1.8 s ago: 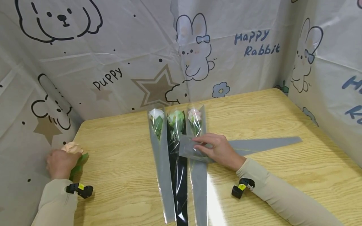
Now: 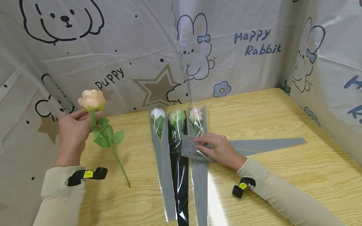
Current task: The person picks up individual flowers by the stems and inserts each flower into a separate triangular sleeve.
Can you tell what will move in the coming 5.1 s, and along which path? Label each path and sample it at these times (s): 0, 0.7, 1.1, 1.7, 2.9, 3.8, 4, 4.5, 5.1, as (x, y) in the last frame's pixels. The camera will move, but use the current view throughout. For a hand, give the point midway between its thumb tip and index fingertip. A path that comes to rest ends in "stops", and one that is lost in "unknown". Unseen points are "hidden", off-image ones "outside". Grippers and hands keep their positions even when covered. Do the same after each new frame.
peach rose with green stem: (98, 121) (100, 113) (105, 117) (128, 122) (159, 127) (172, 131) (174, 131) (179, 132) (182, 134)
gray triangular flower sleeve: (240, 148) (240, 148) (241, 148) (241, 148) (243, 149) (243, 147) (241, 148) (245, 152) (247, 151)
left hand: (98, 111) (94, 101) (93, 105) (118, 111) (149, 119) (163, 121) (166, 122) (171, 123) (174, 124)
right hand: (190, 144) (192, 142) (192, 142) (192, 141) (194, 139) (193, 137) (192, 138) (192, 139) (195, 134)

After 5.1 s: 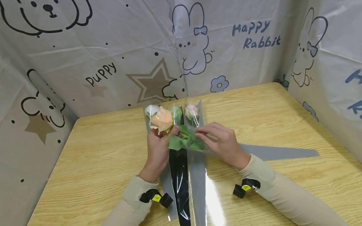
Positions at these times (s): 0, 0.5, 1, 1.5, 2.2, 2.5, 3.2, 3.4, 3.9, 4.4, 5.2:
peach rose with green stem: (178, 132) (184, 134) (186, 136) (190, 140) (197, 138) (197, 136) (198, 133) (198, 133) (196, 135) (199, 138) (201, 141)
gray triangular flower sleeve: (245, 150) (246, 150) (245, 151) (242, 146) (247, 144) (249, 142) (248, 144) stops
left hand: (170, 122) (176, 125) (179, 127) (180, 130) (177, 131) (175, 130) (194, 145) (199, 146) (197, 139) stops
right hand: (192, 133) (193, 132) (190, 135) (188, 138) (197, 128) (200, 126) (204, 122) (204, 122) (199, 127) (202, 122) (202, 125)

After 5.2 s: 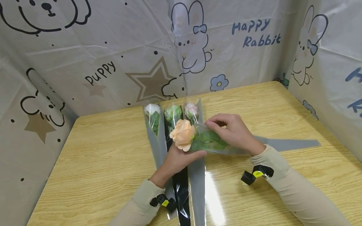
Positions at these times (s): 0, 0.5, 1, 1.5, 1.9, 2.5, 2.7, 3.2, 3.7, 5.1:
peach rose with green stem: (201, 140) (200, 138) (201, 128) (202, 126) (205, 129) (209, 133) (212, 136) (216, 140) (214, 142) (198, 129)
gray triangular flower sleeve: (249, 144) (249, 141) (254, 139) (254, 139) (256, 140) (255, 141) (255, 141) (255, 141) (253, 142) (227, 145)
left hand: (199, 138) (194, 140) (180, 133) (164, 120) (173, 124) (181, 128) (184, 130) (189, 133) (192, 136) (193, 136)
right hand: (202, 124) (202, 125) (208, 118) (208, 117) (206, 119) (203, 122) (202, 124) (200, 126) (198, 129) (185, 103)

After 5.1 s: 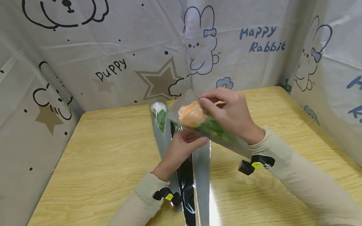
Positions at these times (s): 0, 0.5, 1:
peach rose with green stem: (208, 127) (202, 119) (204, 116)
gray triangular flower sleeve: (235, 143) (228, 148) (220, 153)
left hand: (201, 134) (195, 128) (191, 123)
right hand: (197, 101) (198, 100) (204, 117)

